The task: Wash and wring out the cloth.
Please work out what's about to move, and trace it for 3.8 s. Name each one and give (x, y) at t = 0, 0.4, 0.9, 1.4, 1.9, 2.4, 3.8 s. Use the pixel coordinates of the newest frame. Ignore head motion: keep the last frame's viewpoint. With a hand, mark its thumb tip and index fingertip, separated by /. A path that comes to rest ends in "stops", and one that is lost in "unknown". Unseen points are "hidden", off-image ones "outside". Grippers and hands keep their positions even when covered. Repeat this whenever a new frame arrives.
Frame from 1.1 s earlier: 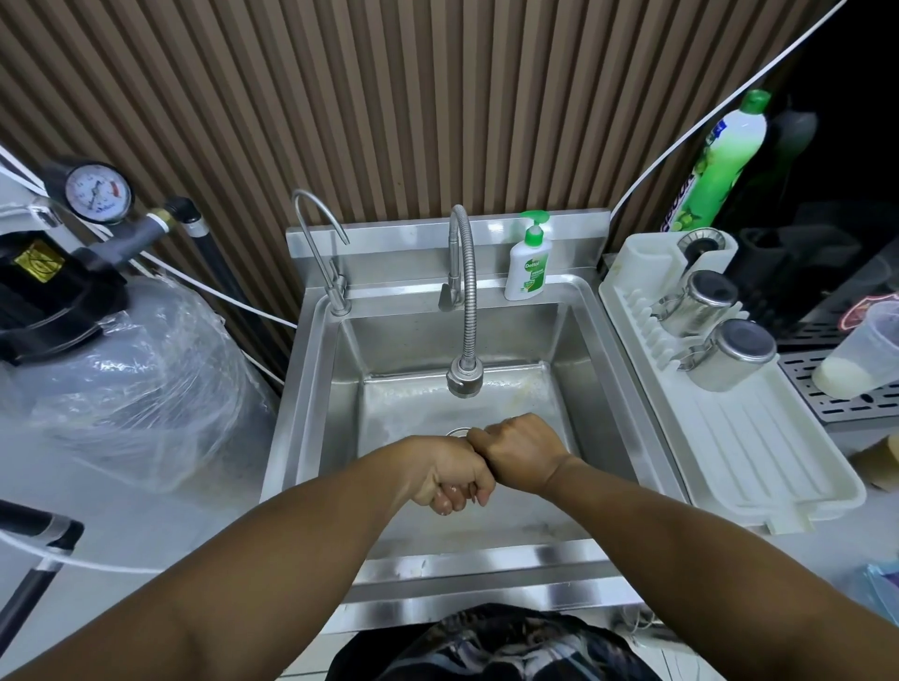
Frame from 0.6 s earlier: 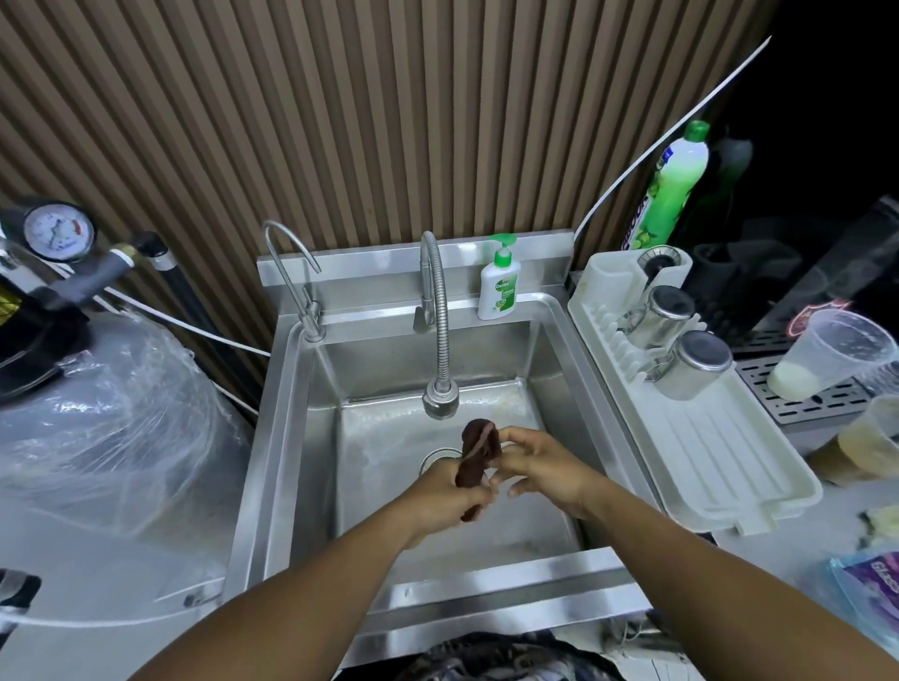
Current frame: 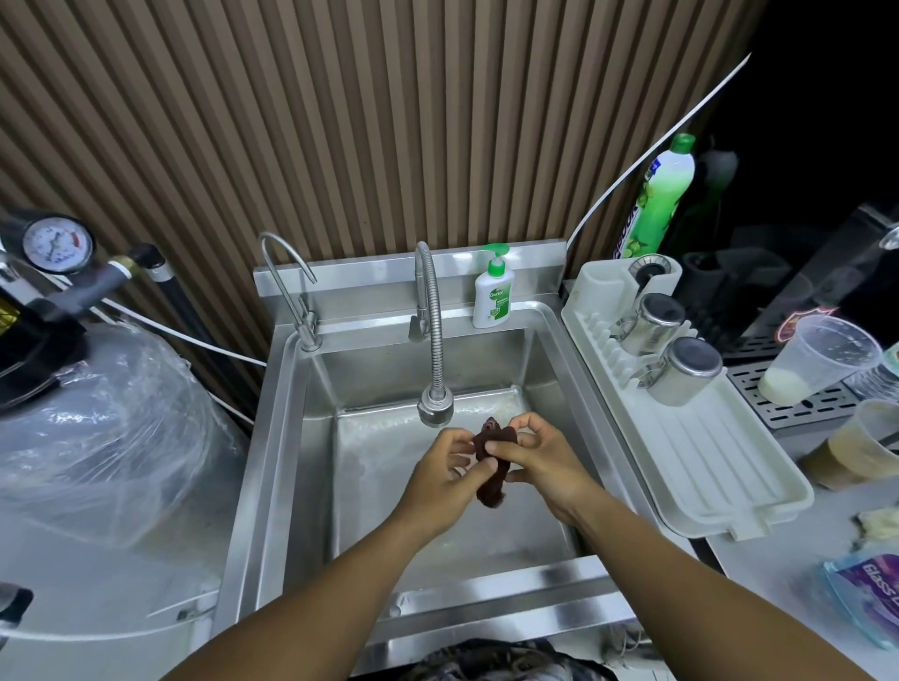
dark brown cloth: (492, 459) (493, 471) (501, 467) (488, 437) (475, 420) (504, 409) (728, 441)
left hand: (495, 460)/(482, 443) (484, 443)/(479, 436) (475, 452)/(484, 457) (441, 404)/(453, 394) (415, 384)/(428, 371) (475, 411)/(475, 359) (704, 451)/(673, 380)
right hand: (488, 449)/(504, 437) (485, 462)/(506, 449) (521, 460)/(499, 445) (523, 414)/(531, 398) (514, 359)/(526, 363) (545, 401)/(535, 375) (793, 441)/(756, 406)

